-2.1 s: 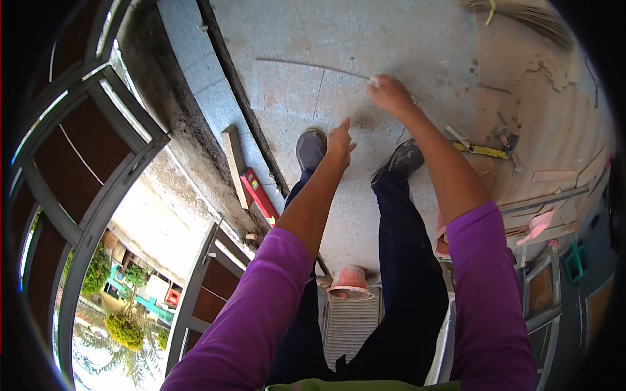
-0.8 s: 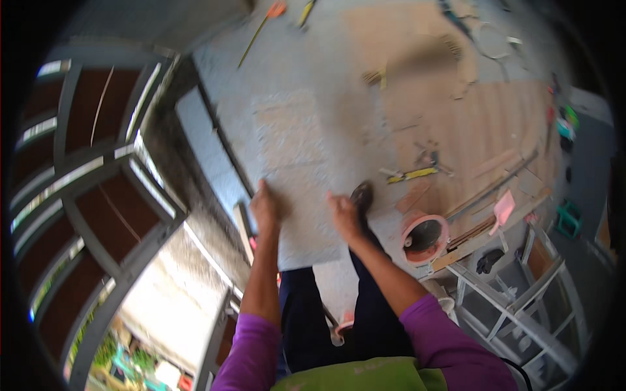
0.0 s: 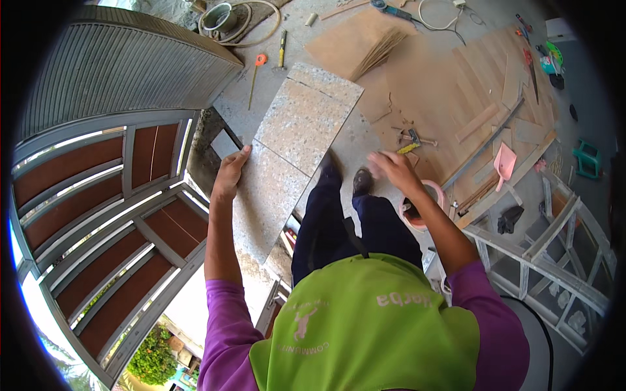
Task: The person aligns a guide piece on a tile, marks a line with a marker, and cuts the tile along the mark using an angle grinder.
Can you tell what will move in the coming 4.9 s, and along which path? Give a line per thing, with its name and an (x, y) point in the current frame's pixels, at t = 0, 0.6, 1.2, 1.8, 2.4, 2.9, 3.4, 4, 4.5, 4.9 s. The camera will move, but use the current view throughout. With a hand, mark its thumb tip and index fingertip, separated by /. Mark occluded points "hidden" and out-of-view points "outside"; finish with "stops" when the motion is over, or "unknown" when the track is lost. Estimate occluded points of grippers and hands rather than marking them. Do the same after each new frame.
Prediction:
large speckled tile: (289, 161) (265, 132) (294, 78) (327, 39) (345, 37) (382, 16) (448, 45) (454, 80) (422, 83) (399, 73)
straw stick broom: (375, 56) (375, 56) (375, 56) (375, 56) (375, 56) (375, 56) (375, 56) (375, 56) (371, 66) (353, 46)
left hand: (248, 148)/(256, 160) (237, 127)/(241, 116) (257, 74)/(264, 62) (286, 32)/(271, 50) (304, 36)/(295, 57) (336, 34)/(340, 56) (428, 82)/(444, 101) (448, 102)/(457, 114) (418, 105)/(428, 113) (394, 98)/(402, 101)
right hand: (374, 155)/(371, 165) (322, 116)/(317, 124) (356, 88)/(348, 95) (405, 53)/(395, 60) (460, 44)/(457, 51) (477, 19)/(476, 25) outside/(439, 1) (414, 26)/(415, 26) (382, 61)/(369, 56) (352, 50)/(348, 50)

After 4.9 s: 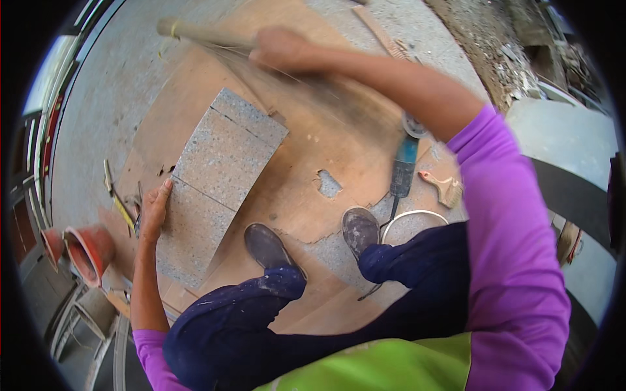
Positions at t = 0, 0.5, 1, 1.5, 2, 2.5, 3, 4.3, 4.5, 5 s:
large speckled tile: (212, 184) (250, 148) (254, 149) stops
straw stick broom: (269, 55) (487, 71) (468, 87) stops
narrow tile strip: (383, 39) (383, 39) (409, 72) (421, 57) (324, 97) (307, 99) (310, 111) (316, 108) (314, 108) (313, 103)
left hand: (170, 179)/(174, 197) (214, 130)/(212, 149) (218, 137)/(209, 142) (212, 127)/(205, 121) (229, 82)/(212, 91) (265, 56)/(261, 67) (271, 55)/(263, 68) (271, 53)/(262, 56) (270, 56)/(262, 61) (264, 58)/(258, 61)
right hand: (256, 57)/(266, 53) (486, 62)/(489, 56) (413, 87)/(422, 85) (430, 74)/(437, 67) (333, 122)/(338, 107) (324, 131)/(333, 113) (325, 141)/(331, 124) (330, 135)/(336, 118) stops

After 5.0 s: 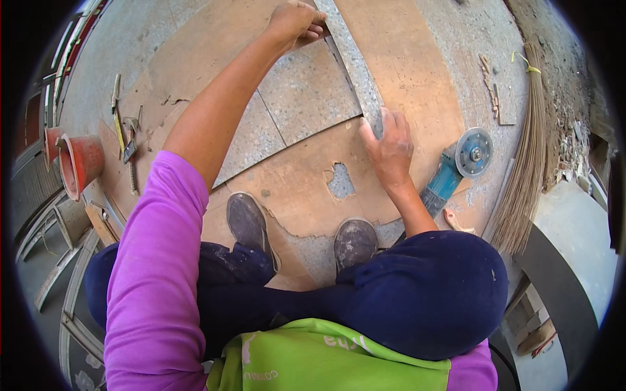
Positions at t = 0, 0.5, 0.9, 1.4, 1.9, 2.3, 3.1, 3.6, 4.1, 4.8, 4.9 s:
white marker pen: (116, 87) (116, 87) (116, 87) (116, 87) (116, 87) (116, 87) (116, 87) (116, 87) (116, 87) (132, 42) (144, 27)
left hand: (323, 12)/(316, 13) (327, 17)/(322, 21) (322, 18)/(319, 22) (318, 18)/(317, 24) (317, 17)/(316, 24) (314, 16)/(316, 23) (322, 17)/(318, 20) (248, 137)/(240, 130) (142, 136)/(141, 141) (120, 78)/(125, 74) (127, 68)/(135, 61)
right hand: (366, 125)/(382, 111) (365, 123)/(379, 109) (364, 123)/(380, 108) (364, 123)/(379, 108) (362, 121)/(378, 108) (361, 122)/(377, 110) (362, 123)/(381, 109) (373, 122)/(379, 109) (360, 92)/(373, 94) (328, 63)/(340, 60) (315, 54)/(328, 54)

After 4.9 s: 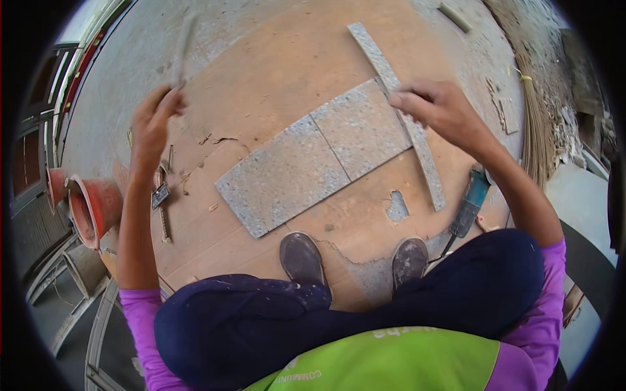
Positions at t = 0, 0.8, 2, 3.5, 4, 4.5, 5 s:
narrow tile strip: (403, 109) (403, 109) (400, 117) (383, 113) (393, 131) (376, 92) (377, 88)
white marker pen: (183, 54) (565, 178) (435, 152) (359, 149) (361, 152) (364, 92) (372, 91)
left hand: (169, 97)/(176, 91) (541, 180)/(517, 177) (365, 200)/(358, 185) (377, 118)/(394, 105) (397, 128)/(391, 122) (414, 134)/(402, 127) (417, 132)/(404, 125)
right hand: (400, 103)/(401, 101) (553, 172)/(541, 154) (433, 154)/(434, 150) (366, 139)/(366, 127) (366, 141)/(366, 125) (360, 119)/(359, 97) (361, 121)/(365, 92)

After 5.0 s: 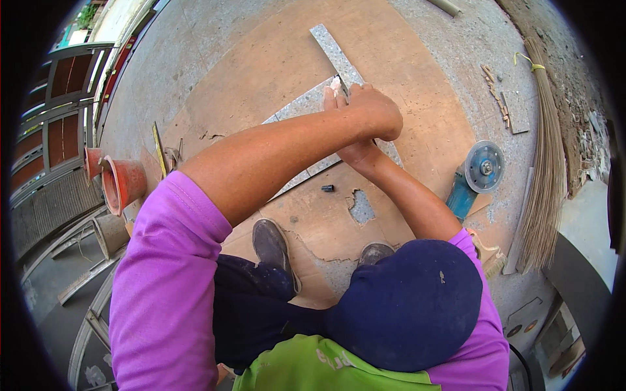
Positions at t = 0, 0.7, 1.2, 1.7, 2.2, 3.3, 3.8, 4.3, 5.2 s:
narrow tile strip: (356, 85) (361, 96) (376, 120) (383, 127) (379, 126) (381, 126) (382, 130) (376, 138) (376, 138)
white marker pen: (336, 88) (346, 151) (332, 128) (346, 127) (361, 125) (361, 105) (410, 184) (399, 182) (395, 185)
black marker cap: (328, 188) (328, 188) (328, 188) (328, 188) (328, 188) (328, 188) (328, 188) (328, 186) (357, 197)
left hand: (383, 127)/(374, 120) (386, 125)/(377, 121) (383, 108)/(377, 108) (376, 97)/(367, 97) (381, 100)/(375, 98) (379, 96)/(372, 94) (369, 100)/(358, 98) (326, 190)/(324, 179) (358, 202)/(357, 200)
right hand: (323, 117)/(328, 90) (343, 146)/(347, 134) (327, 120)/(330, 107) (323, 102)/(327, 102) (347, 141)/(356, 130) (334, 110)/(338, 102) (392, 180)/(398, 175) (399, 171)/(397, 172) (397, 170)/(393, 179)

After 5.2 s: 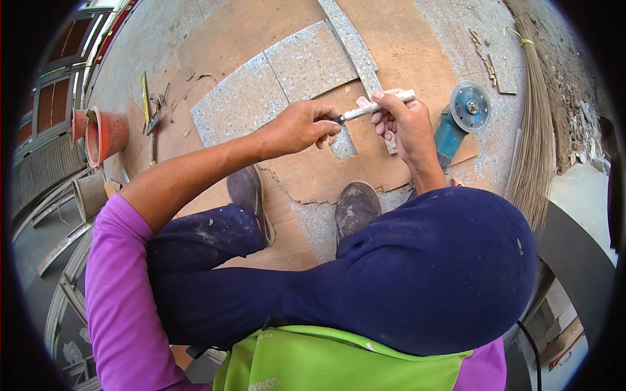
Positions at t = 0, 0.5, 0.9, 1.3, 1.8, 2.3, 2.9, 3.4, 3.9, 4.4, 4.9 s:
narrow tile strip: (362, 61) (362, 61) (360, 57) (343, 55) (203, 124) (180, 175) stops
white marker pen: (378, 105) (352, 93) (196, 108) (196, 174) (200, 170) stops
black marker cap: (337, 120) (313, 105) hidden hidden hidden hidden hidden hidden hidden hidden hidden
blue angle grinder: (453, 132) (453, 132) (453, 132) (453, 132) (453, 132) (453, 138) (445, 91) (451, 104) (435, 118) (421, 95) (421, 95)
left hand: (339, 128)/(338, 128) (315, 114)/(309, 110) (177, 135)/(173, 137) (196, 185)/(187, 177) (177, 108)/(194, 105) (166, 164)/(176, 172) (350, 144)/(332, 111) (445, 170)/(440, 151) (429, 180)/(407, 173) (343, 45)/(366, 91) (69, 179)/(71, 184)
right hand: (380, 93)/(376, 105) (350, 84)/(344, 97) (364, 90)/(384, 85) (357, 97)/(373, 85) (308, 118)/(325, 108) (433, 137)/(454, 147) (433, 84)/(428, 88) (449, 98)/(437, 104) (420, 125)/(440, 132) (345, 44)/(400, 0) outside

